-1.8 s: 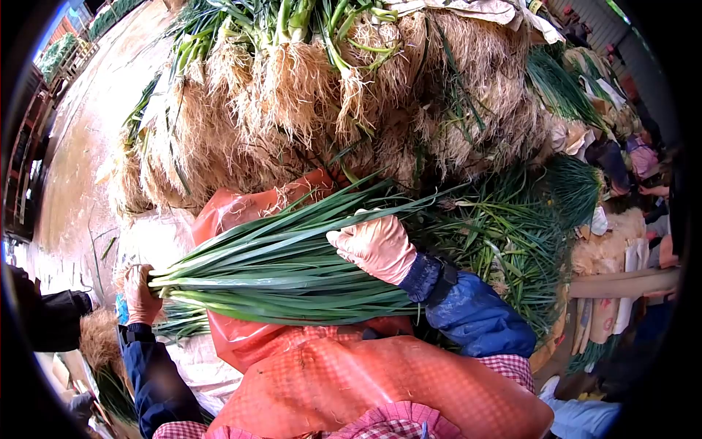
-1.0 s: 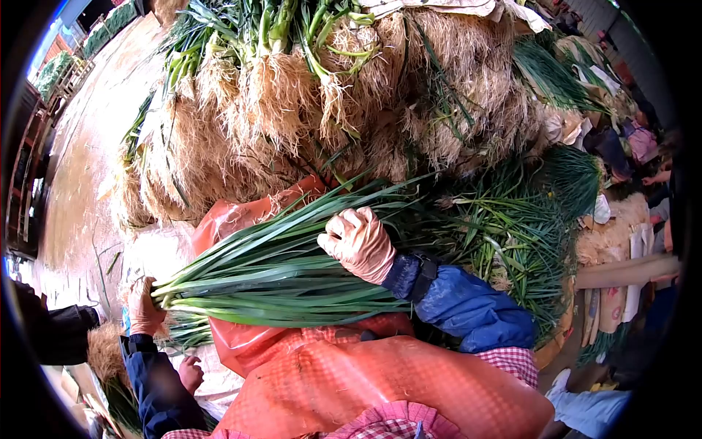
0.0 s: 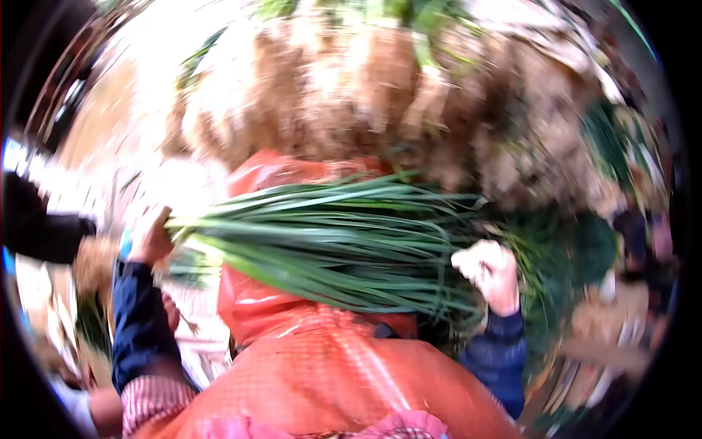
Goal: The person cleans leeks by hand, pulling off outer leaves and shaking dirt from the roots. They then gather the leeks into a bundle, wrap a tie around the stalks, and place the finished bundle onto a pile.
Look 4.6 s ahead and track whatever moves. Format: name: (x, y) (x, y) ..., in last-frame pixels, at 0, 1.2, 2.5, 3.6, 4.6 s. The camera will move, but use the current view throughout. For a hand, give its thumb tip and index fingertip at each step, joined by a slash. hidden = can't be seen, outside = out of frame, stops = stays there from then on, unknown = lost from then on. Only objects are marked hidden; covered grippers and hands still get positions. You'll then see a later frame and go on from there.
large bunch of leeks: (307, 239) (323, 235) (318, 240) (318, 235) (310, 229)
left hand: (183, 229)/(170, 217) (183, 232)/(175, 228) (176, 229)/(172, 215) (164, 208)/(174, 215) (161, 207)/(169, 215)
right hand: (467, 257)/(465, 248) (507, 258)/(512, 247) (518, 224)/(518, 226) (471, 260)/(474, 248) (469, 219)/(468, 216)

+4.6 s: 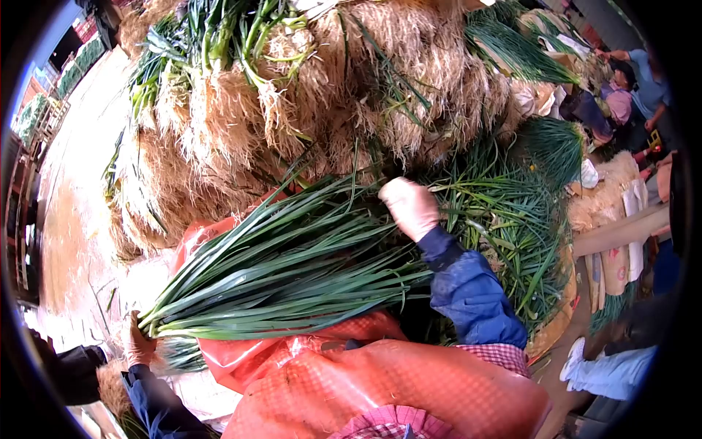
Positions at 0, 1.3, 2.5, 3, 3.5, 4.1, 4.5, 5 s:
large bunch of leeks: (263, 274) (257, 286) (245, 293) (246, 301) (247, 304) (240, 304) (239, 300) (178, 324)
left hand: (133, 311)/(142, 314) (136, 318)/(140, 316) (124, 339)/(129, 336) (137, 342)/(126, 335) (136, 343)/(124, 334) (134, 348)/(122, 340) (133, 347)/(123, 338) (97, 383)/(83, 379)
right hand: (387, 196)/(386, 194) (351, 241)/(351, 240) (419, 200)/(418, 198) (309, 206)/(300, 189) (450, 210)/(443, 206) (325, 203)/(319, 198) (332, 241)/(331, 237) (364, 192)/(358, 183)

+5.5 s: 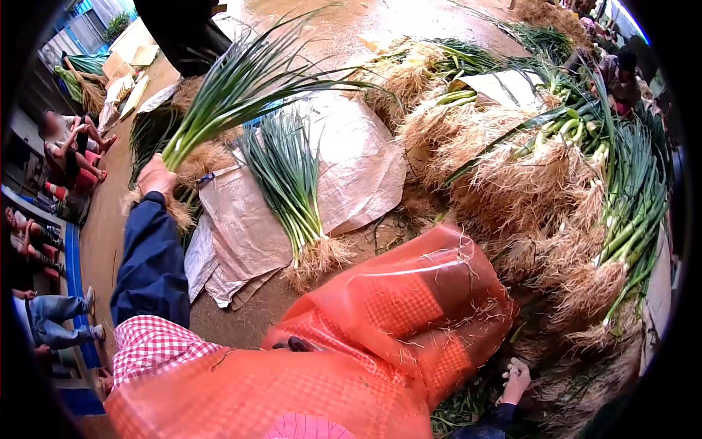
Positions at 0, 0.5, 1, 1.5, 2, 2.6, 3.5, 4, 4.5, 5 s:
large bunch of leeks: (217, 104) (270, 181) (260, 179) (261, 180) (263, 195) (253, 175) (254, 186) (260, 172) stops
left hand: (170, 174)/(165, 167) (290, 239)/(275, 238) (288, 217)/(276, 202) (284, 212)/(281, 213) (259, 230)/(257, 219) (258, 200)/(259, 202) (258, 227)/(254, 228) (246, 222)/(246, 226) (242, 230)/(241, 227) (251, 229)/(251, 229)
right hand: (514, 367)/(515, 361) (489, 402)/(490, 403) (490, 395)/(491, 395) (485, 409)/(485, 411) (489, 398)/(489, 397) (472, 391)/(472, 390) (454, 423)/(451, 421) (459, 427)/(456, 428) (454, 415)/(450, 415) (452, 415)/(447, 415)

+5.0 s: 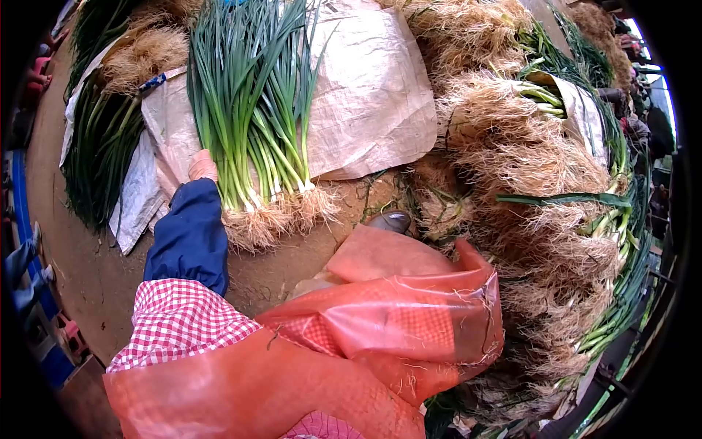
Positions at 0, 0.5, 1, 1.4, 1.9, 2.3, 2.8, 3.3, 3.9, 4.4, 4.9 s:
thin leek with bent leaves: hidden hidden (572, 373) (572, 373) (563, 419) (424, 435) hidden hidden hidden hidden hidden
small bunch of leeks: hidden hidden hidden (600, 329) (600, 329) (601, 329) (586, 357) (570, 362) (559, 374) (554, 381) (559, 369)
left hand: (209, 160)/(209, 159) (182, 155)/(186, 154) (519, 368)/(534, 365) (441, 415)/(442, 417) (533, 406)/(538, 405) (584, 363)/(592, 348) (544, 410)/(546, 402) (539, 403)/(537, 399) (516, 422)/(525, 413) (509, 417)/(517, 409) (522, 404)/(527, 396)
right hand: (413, 396)/(408, 394) (411, 397)/(405, 393) (393, 391)/(389, 387) (379, 392)/(378, 388) (541, 426)/(547, 416) (406, 437)/outside (573, 388)/(571, 375) (546, 400)/(549, 393) (531, 408)/(523, 404) (514, 427)/(531, 421) (476, 429)/(475, 425)

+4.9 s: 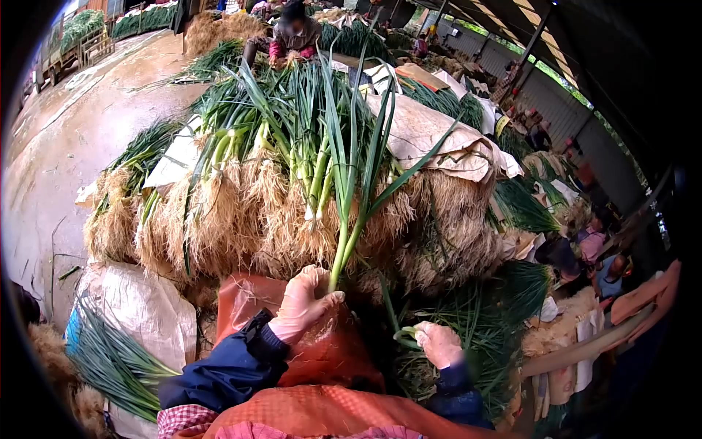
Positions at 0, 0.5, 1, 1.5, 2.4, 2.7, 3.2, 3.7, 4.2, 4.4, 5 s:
small bunch of leeks: (347, 225) (262, 233) (253, 215) (278, 243) (276, 238) (291, 242) (291, 242) (302, 245) (280, 246) (267, 231) (218, 200)
leek with long green leaves: hidden hidden hidden hidden hidden hidden hidden hidden hidden (381, 144) (359, 150)
left hand: (343, 295)/(333, 288) (301, 284)/(320, 280) (269, 273)/(281, 268) (331, 313)/(335, 307) (329, 309)/(321, 298) (325, 303)/(322, 298) (307, 315)/(334, 304) (336, 318)/(343, 305) (316, 325)/(315, 312) (293, 296)/(311, 289) (249, 248)/(260, 240)
right hand: (411, 328)/(414, 323) (330, 250)/(320, 254) (317, 216)/(327, 213) (351, 280)/(358, 283) (372, 258)/(370, 263) (511, 296)/(492, 263) (388, 281)/(376, 280) (426, 307)/(438, 298) (348, 233)/(333, 235) (311, 260)/(305, 236) (377, 213)/(378, 193)

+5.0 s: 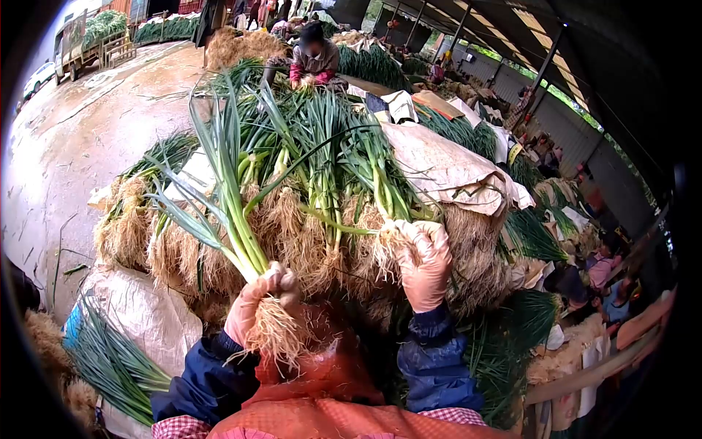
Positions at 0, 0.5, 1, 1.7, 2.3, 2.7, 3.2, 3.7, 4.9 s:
small bunch of leeks: (239, 225) (263, 256) (264, 272) (290, 274) (281, 279) (287, 282) (273, 271) (281, 271) (283, 290)
leek with long green leaves: (380, 187) (349, 225) (348, 240) (350, 248) (391, 252) (371, 244) (528, 311) (407, 238) (339, 275)
left hand: (270, 276)/(281, 269) (323, 311)/(322, 302) (314, 311)/(320, 301) (336, 338)/(342, 332) (329, 334)/(332, 329) (341, 343)/(332, 328) (322, 329)/(317, 320) (324, 329)/(320, 317) (332, 350)/(332, 345)
right hand: (394, 248)/(396, 229) (385, 282)/(381, 265) (451, 321)/(450, 312) (339, 288)/(340, 281) (373, 286)/(368, 277) (352, 272)/(355, 263) (515, 338)/(512, 330) (432, 313)/(430, 306) (349, 309)/(341, 308)

